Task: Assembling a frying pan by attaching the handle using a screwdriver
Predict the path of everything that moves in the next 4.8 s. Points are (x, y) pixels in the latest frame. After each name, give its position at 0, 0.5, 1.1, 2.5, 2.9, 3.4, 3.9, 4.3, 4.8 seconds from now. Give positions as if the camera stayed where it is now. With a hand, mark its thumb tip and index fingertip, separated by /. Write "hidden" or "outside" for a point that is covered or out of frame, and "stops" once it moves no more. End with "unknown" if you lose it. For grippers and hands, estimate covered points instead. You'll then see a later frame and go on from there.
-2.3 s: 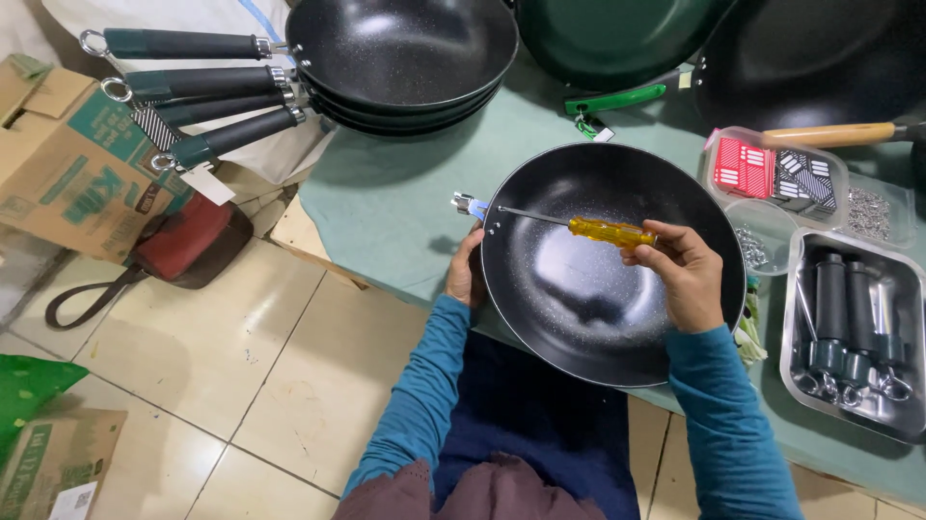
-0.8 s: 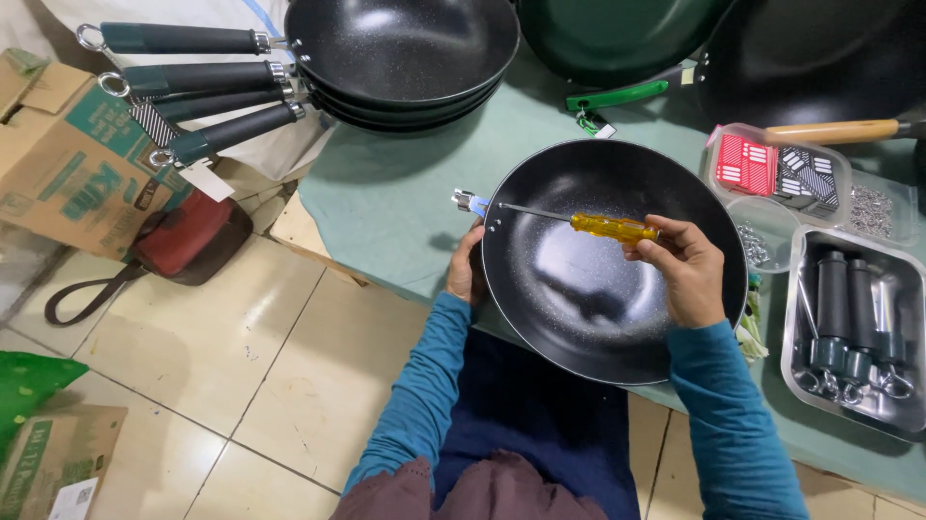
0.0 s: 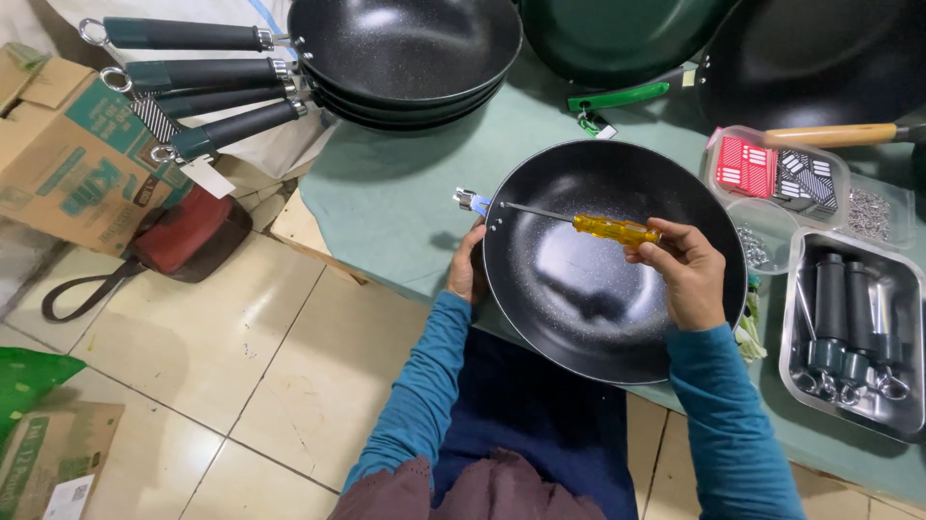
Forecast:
left hand: (484, 227)/(492, 208) (484, 225)/(493, 207) (484, 225)/(493, 207) (483, 228)/(490, 208) (484, 229)/(492, 208) (484, 227)/(492, 207) (483, 228)/(492, 207) (476, 234)/(485, 222) (476, 235)/(484, 229)

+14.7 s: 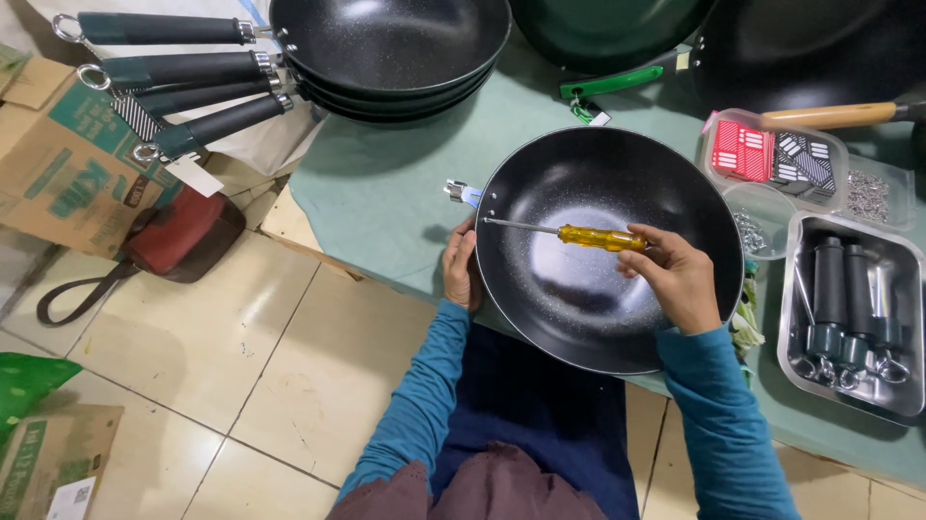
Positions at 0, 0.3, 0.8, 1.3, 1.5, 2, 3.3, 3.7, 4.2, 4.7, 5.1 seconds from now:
right hand: (616, 258)/(625, 229) (626, 255)/(635, 226) (623, 256)/(631, 230) (624, 257)/(630, 235) (627, 249)/(630, 233) (630, 253)/(633, 219) (630, 248)/(634, 228) (629, 247)/(636, 226) (633, 242)/(636, 222) (636, 239)/(641, 221) (635, 233)/(639, 218)

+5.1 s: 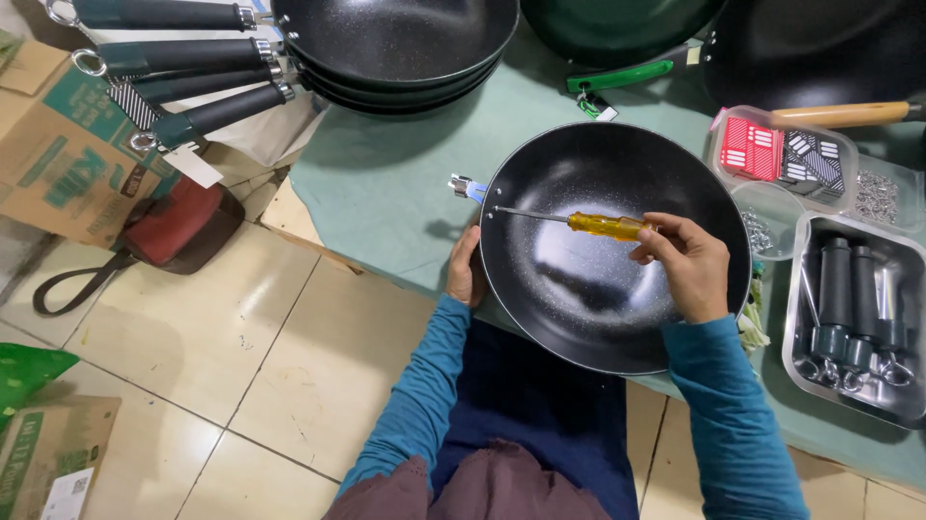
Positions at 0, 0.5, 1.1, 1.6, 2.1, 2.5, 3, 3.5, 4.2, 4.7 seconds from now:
left hand: (477, 231)/(487, 213) (477, 230)/(485, 212) (476, 229)/(485, 211) (476, 229)/(486, 209) (475, 229)/(484, 209) (477, 229)/(487, 209) (473, 217)/(484, 196) (478, 210)/(487, 195) stops

